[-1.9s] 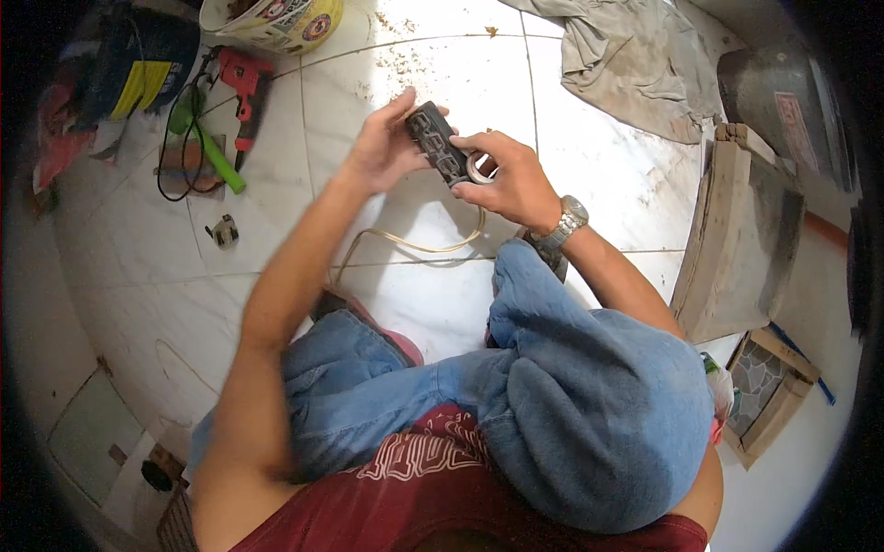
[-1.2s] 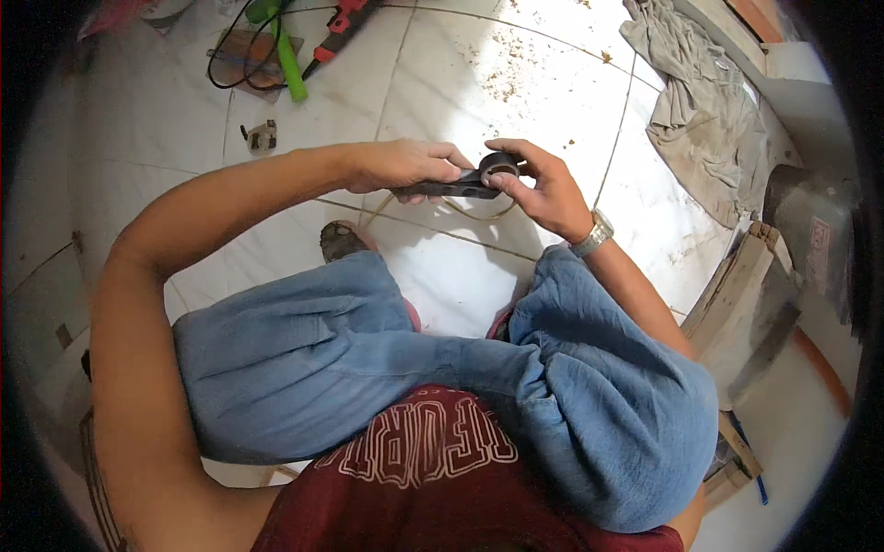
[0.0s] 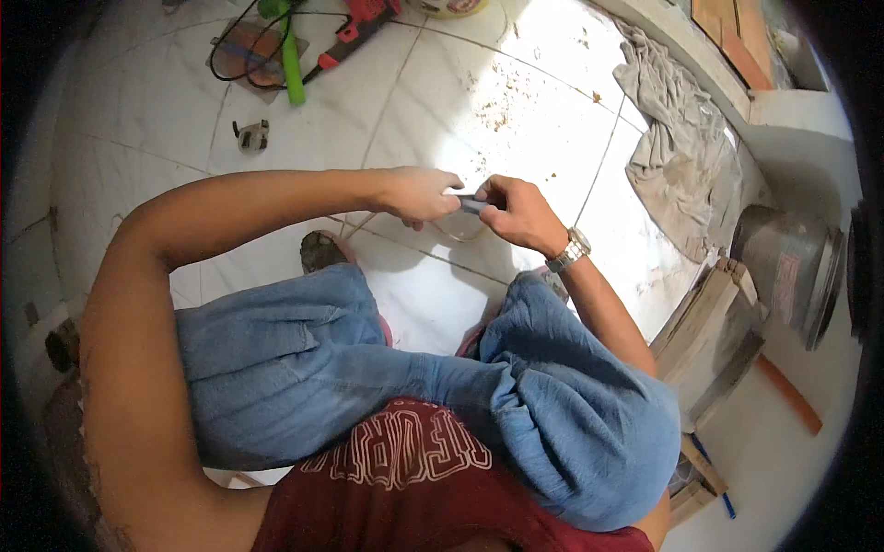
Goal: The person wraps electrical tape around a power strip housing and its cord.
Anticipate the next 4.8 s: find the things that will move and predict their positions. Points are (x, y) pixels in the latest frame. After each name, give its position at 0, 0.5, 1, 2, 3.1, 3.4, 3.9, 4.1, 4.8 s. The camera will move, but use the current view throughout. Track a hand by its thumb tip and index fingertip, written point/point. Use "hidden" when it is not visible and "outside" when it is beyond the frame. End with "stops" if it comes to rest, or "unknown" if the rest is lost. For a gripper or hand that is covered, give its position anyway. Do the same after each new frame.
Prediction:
black power strip with cream cord: (459, 204) (424, 159) (395, 146) (399, 154) (399, 145) (396, 142) (404, 153) stops
roll of black electrical tape: (490, 201) (458, 146) (406, 108) (394, 118) (399, 123) (392, 125) (424, 124) (428, 117) (442, 117)
black and orange utility knife: hidden hidden hidden hidden (378, 62) (432, 177) (441, 143) (442, 140) (453, 153)
left hand: (451, 203)/(451, 193) (423, 165)/(435, 153) (394, 150)/(403, 155) (387, 147)/(404, 131) (389, 146)/(395, 138) (383, 141)/(386, 132) (399, 148)/(409, 116) (398, 146)/(407, 111) (396, 154)/(409, 125)
right hand: (484, 209)/(486, 203) (445, 159)/(461, 157) (394, 131)/(408, 111) outside (374, 9)/(366, 22) (408, 158)/(420, 137) (429, 119)/(432, 109) (434, 114)/(437, 101) (445, 120)/(441, 118)

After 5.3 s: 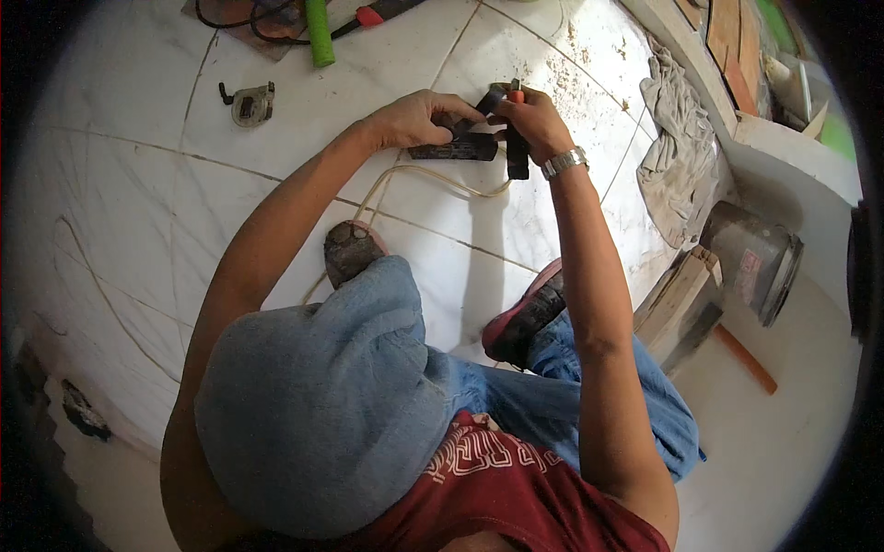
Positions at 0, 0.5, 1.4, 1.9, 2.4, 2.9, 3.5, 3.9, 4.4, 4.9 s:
black power strip with cream cord: (453, 146) (457, 137) (458, 139) (460, 137) (463, 127) (464, 129) (470, 131) (473, 128) (468, 127) (466, 130)
roll of black electrical tape: (492, 99) (476, 72) (474, 73) (486, 77) (488, 89) (486, 77) (482, 106) (479, 57) (484, 64) (510, 78)
black and orange utility knife: (517, 134) (539, 132) (535, 116) (492, 155) (482, 155) (482, 141) (543, 127) (548, 115) (555, 122) (555, 122)
left hand: (447, 141)/(480, 122) (447, 129)/(479, 96) (438, 124)/(479, 94) (441, 118)/(489, 95) (455, 117)/(484, 100) (447, 106)/(480, 85) (443, 112)/(480, 95) (445, 109)/(487, 68) (443, 110)/(487, 70) (444, 115)/(461, 68)
right hand: (494, 103)/(492, 102) (528, 133)/(523, 124) (551, 131)/(536, 123) (500, 183)/(504, 144) (487, 183)/(495, 138) (485, 170)/(489, 127) (553, 152)/(542, 115) (553, 137)/(561, 112) (473, 97)/(490, 81) (522, 74)/(515, 60)

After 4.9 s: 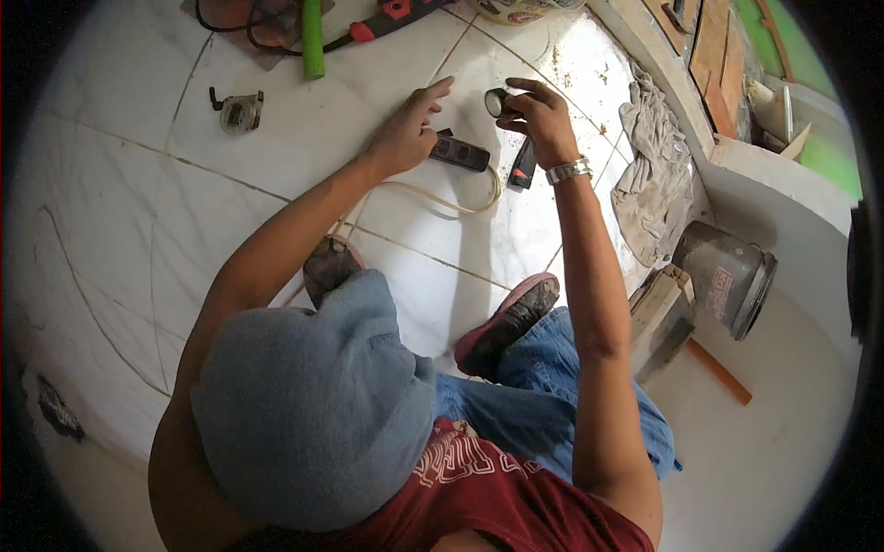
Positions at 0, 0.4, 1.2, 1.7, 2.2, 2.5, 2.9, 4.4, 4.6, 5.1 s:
black power strip with cream cord: (452, 150) (452, 150) (544, 161) (544, 209) (547, 213) (561, 208) (561, 211) (534, 219) (560, 214) (574, 201)
roll of black electrical tape: (499, 102) (577, 166) (653, 177) (606, 200) (588, 195) (602, 221) (579, 227) (594, 210) (610, 210) (622, 239)
left hand: (432, 135)/(453, 89) (427, 157)/(440, 128) (525, 155)/(560, 139) (551, 178)/(565, 175) (588, 189)/(578, 185) (602, 197)/(593, 193) (601, 214)/(590, 211) (577, 160)/(561, 197) (585, 187)/(564, 209) (576, 229)/(566, 201)
right hand: (511, 99)/(506, 84) (589, 167)/(574, 159) (669, 217)/(656, 168) (614, 226)/(609, 190) (590, 225)/(591, 187) (608, 217)/(593, 195) (603, 220)/(575, 209) (580, 209)/(575, 201) (596, 204)/(591, 200) (632, 221)/(615, 220)

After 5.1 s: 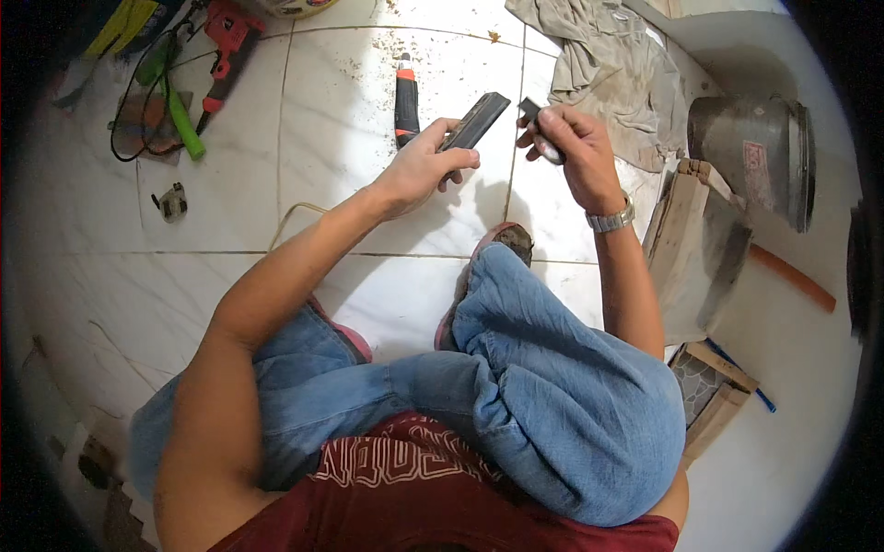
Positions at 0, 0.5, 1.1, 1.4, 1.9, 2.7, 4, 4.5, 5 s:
black power strip with cream cord: (470, 130) (474, 129) (471, 137) (476, 138) (477, 126) (481, 125) (488, 135) (484, 127) (477, 125)
roll of black electrical tape: (547, 144) (531, 186) (533, 187) (524, 184) (516, 181) (524, 175) (509, 161) (511, 157) (516, 155)
left hand: (480, 160)/(471, 134) (486, 169)/(474, 135) (492, 160)/(482, 134) (502, 167)/(489, 139) (497, 163)/(488, 131) (479, 148)/(488, 105) (476, 117)/(492, 109) (479, 121)/(489, 105) (464, 107)/(484, 111)
right hand: (544, 114)/(528, 125) (512, 151)/(499, 151) (522, 142)/(512, 133) (518, 142)/(506, 134) (507, 147)/(508, 156) (506, 145)/(500, 157) (495, 140)/(498, 158) (495, 140)/(499, 157) (497, 126)/(502, 150)

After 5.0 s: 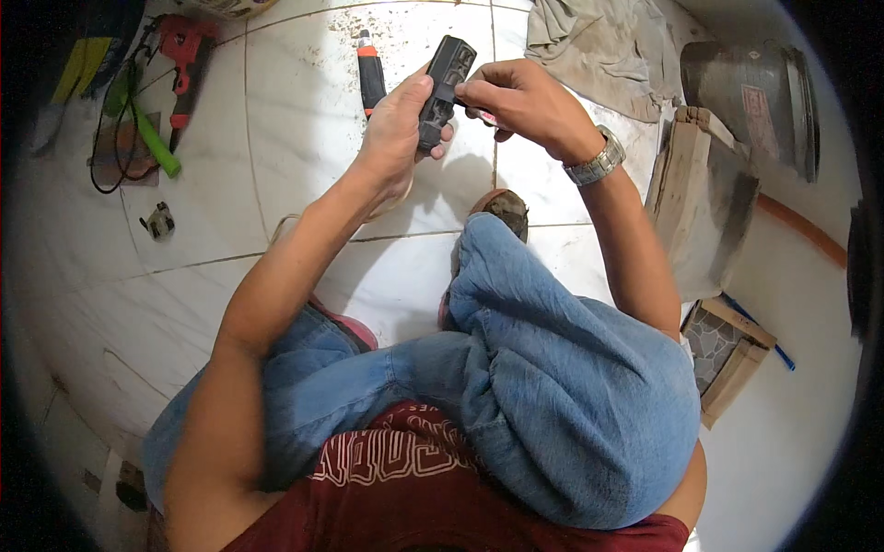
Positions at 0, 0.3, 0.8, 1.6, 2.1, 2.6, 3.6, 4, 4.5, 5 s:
black power strip with cream cord: (443, 91) (437, 90) (436, 91) (430, 97) (435, 97) (436, 94) (435, 96) (433, 94) (422, 87) (417, 85)
roll of black electrical tape: (489, 117) (485, 114) (487, 114) (486, 116) (484, 122) (482, 123) (480, 121) (482, 114) (476, 108) (470, 103)
left hand: (425, 75)/(450, 75) (416, 77)/(444, 92) (428, 84)/(445, 81) (409, 89)/(428, 72) (407, 83)/(433, 69) (412, 78)/(436, 69) (422, 80)/(441, 78) (412, 78)/(439, 94) (395, 71)/(428, 86) (389, 70)/(426, 84)
right hand: (462, 89)/(474, 114) (462, 94)/(477, 112) (459, 92)/(480, 116) (455, 88)/(461, 104) (450, 97)/(453, 111) (451, 93)/(456, 110) (454, 96)/(462, 115) (458, 91)/(477, 110) (447, 86)/(468, 105) (440, 81)/(460, 100)

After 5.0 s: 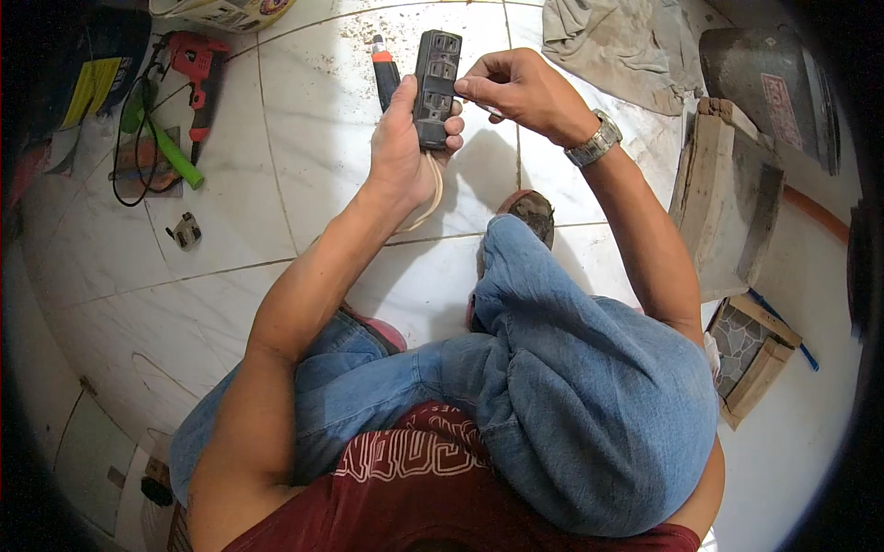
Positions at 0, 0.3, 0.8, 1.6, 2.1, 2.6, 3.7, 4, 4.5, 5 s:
black power strip with cream cord: (435, 90) (445, 91) (448, 96) (446, 93) (436, 90) (422, 82) (424, 90) (416, 85) (409, 82) (418, 85)
left hand: (405, 76)/(445, 88) (412, 75)/(454, 83) (419, 82)/(461, 86) (439, 81)/(454, 92) (429, 73)/(444, 86) (399, 67)/(432, 70) (424, 73)/(440, 85) (401, 67)/(429, 85) (382, 67)/(424, 69) (409, 69)/(434, 79)
right hand: (458, 86)/(480, 102) (466, 91)/(480, 102) (470, 97)/(483, 107) (461, 91)/(474, 108) (461, 88)/(478, 107) (449, 83)/(453, 90) (441, 87)/(454, 98) (432, 82)/(449, 96) (423, 84)/(441, 93) (423, 84)/(446, 89)

